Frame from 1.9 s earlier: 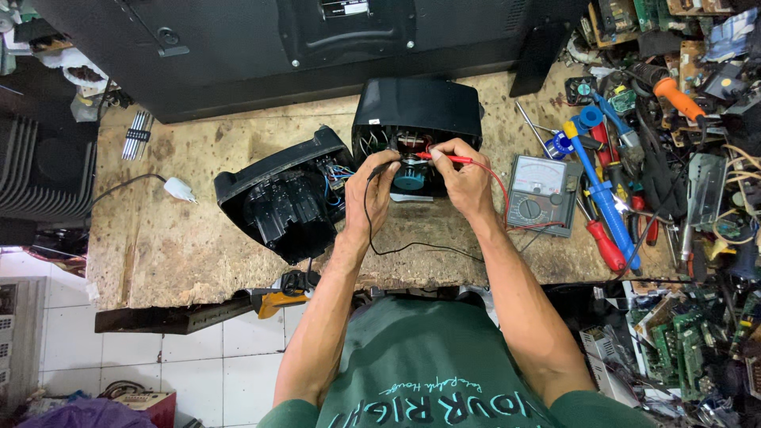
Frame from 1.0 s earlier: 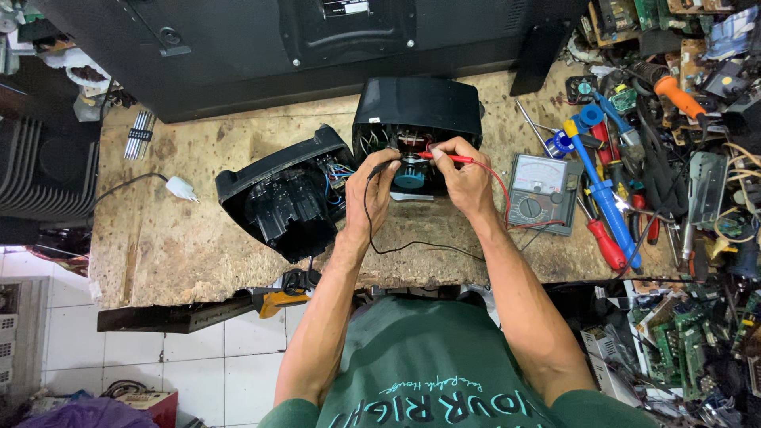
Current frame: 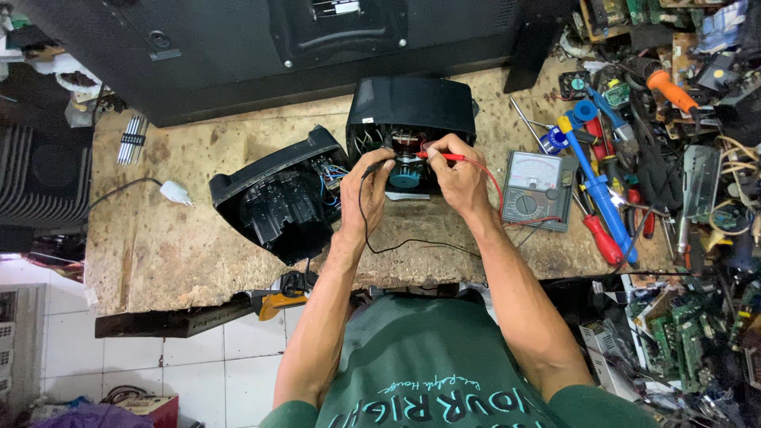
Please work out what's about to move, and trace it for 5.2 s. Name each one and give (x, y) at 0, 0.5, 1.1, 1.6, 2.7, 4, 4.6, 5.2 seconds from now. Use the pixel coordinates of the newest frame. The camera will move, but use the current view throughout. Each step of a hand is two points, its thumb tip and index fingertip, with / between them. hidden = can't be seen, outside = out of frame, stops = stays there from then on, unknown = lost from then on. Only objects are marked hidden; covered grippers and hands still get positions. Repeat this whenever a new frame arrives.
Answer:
red multimeter probe: (446, 156) (437, 180) (432, 202) (441, 157) (437, 155) (439, 176) (435, 193) (439, 156)
right hand: (431, 150)/(428, 152) (425, 184)/(416, 171) (419, 205)/(415, 186) (424, 154)/(424, 153) (422, 150)/(422, 151) (430, 178)/(419, 166) (427, 193)/(419, 177) (427, 151)/(425, 150)

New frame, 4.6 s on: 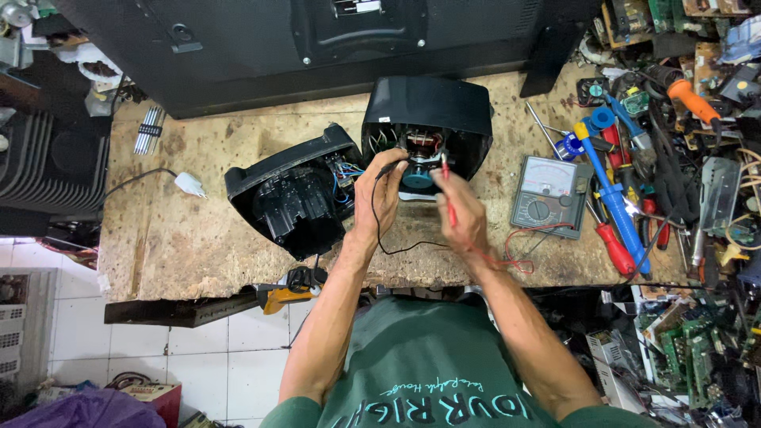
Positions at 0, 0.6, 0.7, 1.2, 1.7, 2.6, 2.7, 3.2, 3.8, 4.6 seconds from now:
red multimeter probe: (448, 195) (454, 158) (453, 157) (452, 157) (455, 157) (456, 181) (456, 181) (462, 167) (450, 156) (453, 156)
right hand: (440, 195)/(433, 178) (442, 153)/(440, 151) (439, 151)/(438, 151) (440, 151)/(438, 153) (444, 150)/(441, 153) (443, 175)/(433, 164) (442, 174)/(433, 166) (449, 159)/(437, 156) (438, 148)/(435, 153) (442, 148)/(438, 152)

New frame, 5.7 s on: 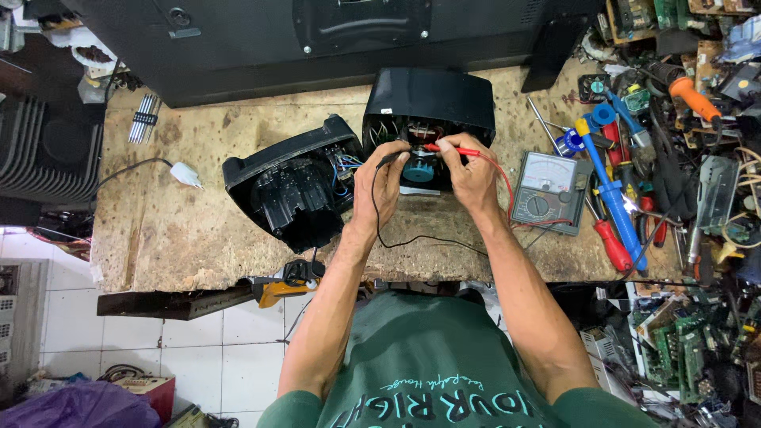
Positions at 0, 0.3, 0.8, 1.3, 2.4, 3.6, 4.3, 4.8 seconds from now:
red multimeter probe: (454, 150) (457, 150) (460, 150) (462, 150) (444, 191) (452, 151) (458, 152) (460, 153)
right hand: (442, 142)/(438, 146) (445, 142)/(440, 147) (448, 141)/(442, 146) (451, 141)/(445, 146) (429, 192)/(425, 171) (439, 143)/(438, 146) (448, 142)/(442, 146) (451, 141)/(445, 148)

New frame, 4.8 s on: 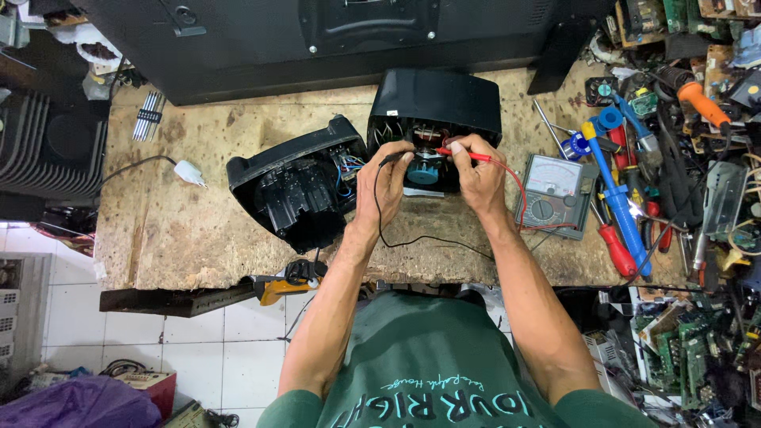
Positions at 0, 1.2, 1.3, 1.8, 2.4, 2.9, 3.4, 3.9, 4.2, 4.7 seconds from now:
red multimeter probe: (465, 155) (462, 178) (466, 171) (456, 152) (460, 153) (465, 156) (463, 156) (454, 193) (467, 170) (458, 154)
right hand: (456, 143)/(450, 149) (450, 174)/(443, 165) (452, 167)/(444, 158) (444, 143)/(439, 148) (449, 143)/(444, 148) (453, 144)/(446, 149) (452, 146)/(444, 147) (442, 194)/(437, 174) (455, 164)/(449, 151) (446, 144)/(443, 148)

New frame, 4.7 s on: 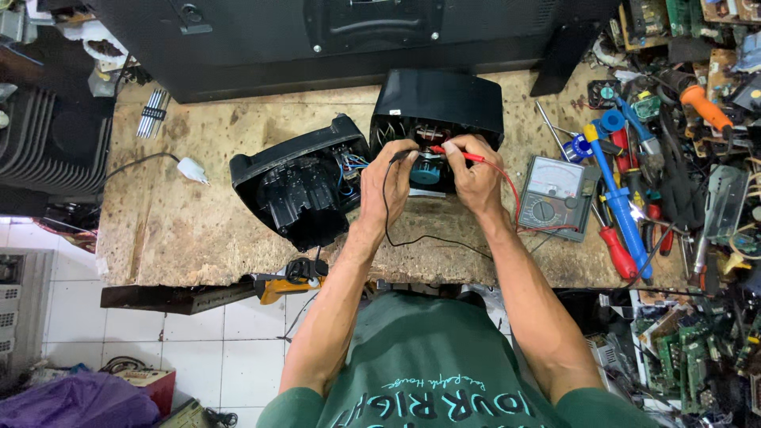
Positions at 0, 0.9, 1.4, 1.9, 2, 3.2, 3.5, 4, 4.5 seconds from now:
red multimeter probe: (460, 153) (464, 156) (448, 187) (452, 197) (459, 190) (463, 156) (465, 158) (460, 181) (457, 187)
right hand: (449, 143)/(446, 148) (457, 143)/(451, 150) (436, 188)/(432, 169) (440, 193)/(437, 176) (445, 187)/(444, 172) (453, 145)/(450, 150) (455, 146)/(452, 151) (447, 174)/(440, 166) (444, 183)/(442, 173)

